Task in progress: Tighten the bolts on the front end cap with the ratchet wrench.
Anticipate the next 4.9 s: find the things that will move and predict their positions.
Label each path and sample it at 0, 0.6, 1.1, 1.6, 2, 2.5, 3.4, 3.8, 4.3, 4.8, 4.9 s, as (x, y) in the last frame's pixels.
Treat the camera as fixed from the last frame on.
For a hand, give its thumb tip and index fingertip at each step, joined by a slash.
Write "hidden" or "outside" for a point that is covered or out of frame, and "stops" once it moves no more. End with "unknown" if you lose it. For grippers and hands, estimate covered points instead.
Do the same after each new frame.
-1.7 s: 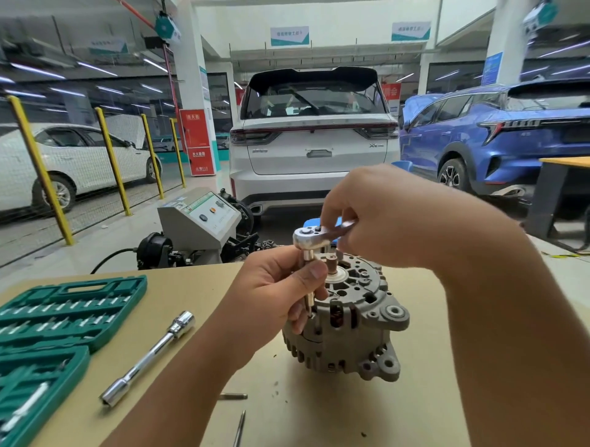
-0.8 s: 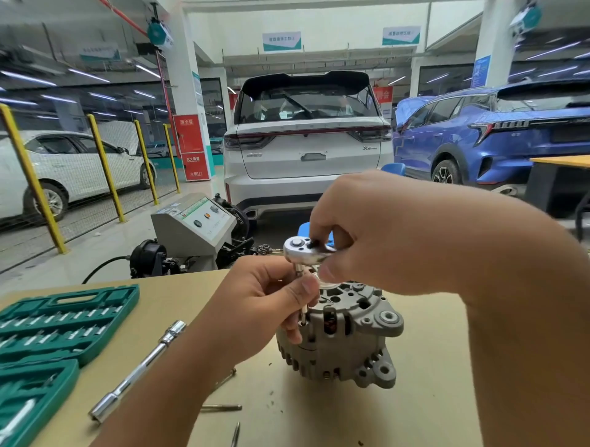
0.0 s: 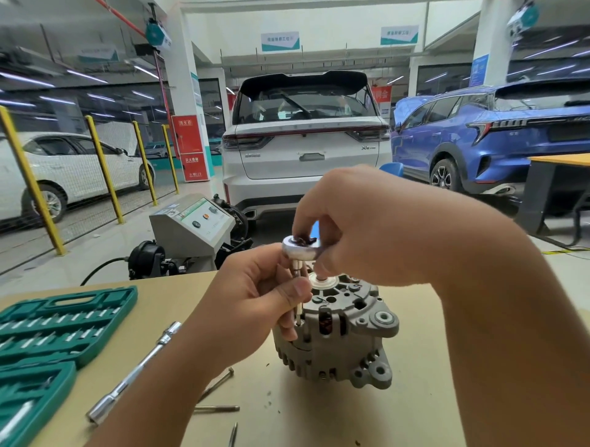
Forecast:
chrome ratchet wrench with socket: (302, 250) (301, 248) (300, 251) (302, 244) (300, 243) (303, 249) (295, 244) (305, 229) (296, 244) stops
left hand: (308, 286)/(313, 284) (309, 279)/(314, 281) (313, 274)/(316, 272) (312, 274)/(313, 278) (306, 272)/(310, 280) (304, 274)/(308, 283) (305, 271)/(304, 289) (303, 316)/(296, 307) (297, 314)/(292, 312) (301, 299)/(293, 296) (300, 301)/(295, 295)
right hand: (317, 251)/(293, 241) (316, 248)/(306, 237) (320, 252)/(318, 252) (325, 240)/(312, 245) (329, 237)/(317, 237) (311, 265)/(309, 246) (312, 240)/(296, 246) (307, 241)/(313, 230) (299, 250)/(301, 243) (302, 258)/(305, 254) (313, 247)/(290, 246)

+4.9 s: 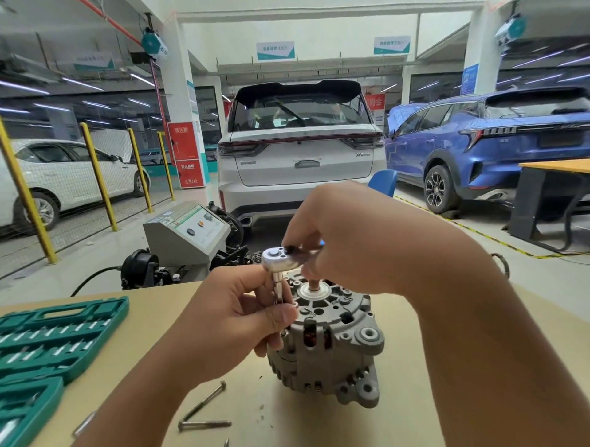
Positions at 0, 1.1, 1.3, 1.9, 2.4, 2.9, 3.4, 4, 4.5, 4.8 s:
chrome ratchet wrench with socket: (285, 259) (275, 259) (280, 258) (279, 255) (283, 262) (277, 255) (279, 263) (272, 253) (279, 260) (276, 261)
left hand: (291, 313)/(287, 307) (297, 274)/(295, 286) (294, 279)/(295, 287) (287, 283)/(290, 289) (289, 287)/(295, 289) (284, 283)/(290, 295) (293, 281)/(294, 282) (284, 284)/(286, 282) (283, 285)/(291, 274) (290, 288)/(292, 282)
right hand: (304, 259)/(281, 258) (297, 260)/(277, 251) (294, 257)/(283, 247) (307, 245)/(285, 245) (297, 273)/(296, 261) (301, 250)/(281, 254) (287, 275)/(286, 262) (288, 251)/(283, 244) (292, 262)/(274, 245) (285, 260)/(276, 245)

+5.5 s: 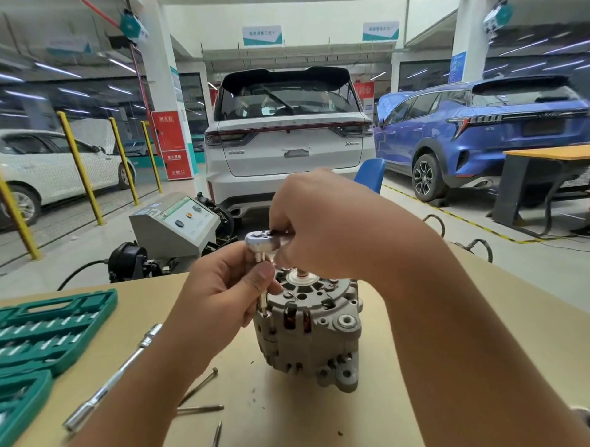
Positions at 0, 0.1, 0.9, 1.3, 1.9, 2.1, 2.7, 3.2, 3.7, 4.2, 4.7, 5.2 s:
left hand: (270, 267)/(282, 263) (273, 267)/(285, 263) (269, 269)/(275, 272) (267, 266)/(278, 270) (266, 264)/(276, 269) (267, 267)/(274, 271) (268, 267)/(273, 274) (269, 265)/(273, 279) (268, 265)/(275, 274) (272, 266)/(273, 275) (271, 274)/(270, 275) (267, 269)/(272, 269)
right hand: (277, 243)/(276, 230) (269, 254)/(268, 232) (274, 247)/(260, 235) (278, 240)/(255, 234) (280, 239)/(283, 236) (288, 232)/(268, 238) (281, 239)/(265, 241) (282, 236)/(274, 239) (269, 248)/(277, 244) (270, 239)/(269, 240) (292, 237)/(261, 241) (284, 239)/(269, 239)

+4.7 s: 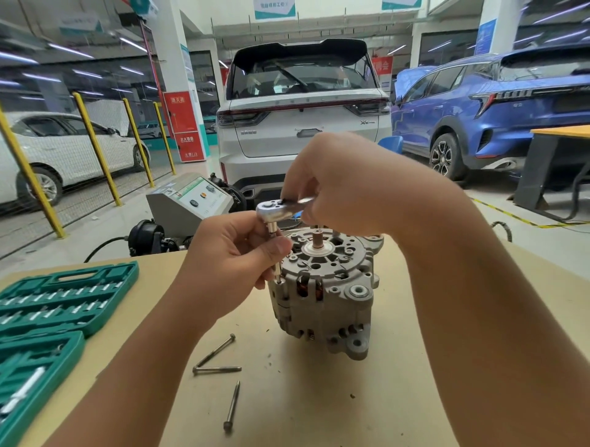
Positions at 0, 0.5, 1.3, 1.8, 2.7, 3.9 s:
left hand: (288, 242)/(287, 243) (284, 237)/(289, 238) (283, 234)/(293, 238) (285, 226)/(294, 237) (289, 233)/(297, 232) (291, 238)/(296, 242)
right hand: (309, 206)/(278, 209) (301, 208)/(286, 207) (307, 219)/(290, 210) (302, 201)/(275, 203) (311, 211)/(292, 208) (300, 213)/(281, 210)

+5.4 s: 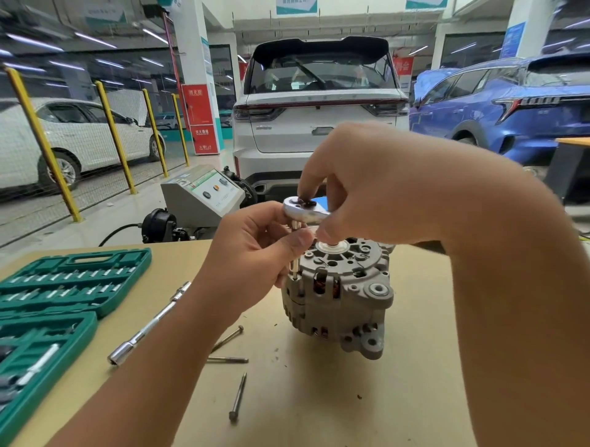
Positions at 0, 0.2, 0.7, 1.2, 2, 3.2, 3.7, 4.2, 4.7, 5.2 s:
left hand: (310, 234)/(313, 229) (307, 235)/(307, 235) (311, 231)/(315, 231) (303, 233)/(312, 236) (310, 231)/(321, 235) (301, 235)/(310, 246) (311, 228)/(317, 241) (308, 232)/(315, 244) (302, 229)/(313, 232) (301, 230)/(311, 233)
right hand: (315, 228)/(298, 206) (321, 206)/(300, 199) (310, 237)/(282, 197) (330, 204)/(315, 203) (313, 227)/(312, 216) (323, 206)/(293, 203) (307, 225)/(303, 217) (325, 213)/(301, 209) (318, 218)/(314, 216) (329, 212)/(311, 211)

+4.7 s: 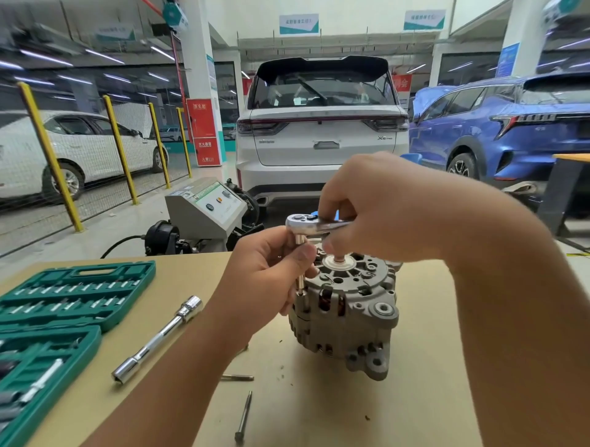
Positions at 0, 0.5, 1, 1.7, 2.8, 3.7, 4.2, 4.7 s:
right hand: (327, 236)/(323, 234) (337, 231)/(320, 230) (324, 232)/(322, 228) (316, 234)/(313, 224) (319, 234)/(307, 222) (318, 228)/(312, 226) (330, 224)/(304, 221) (322, 234)/(318, 236)

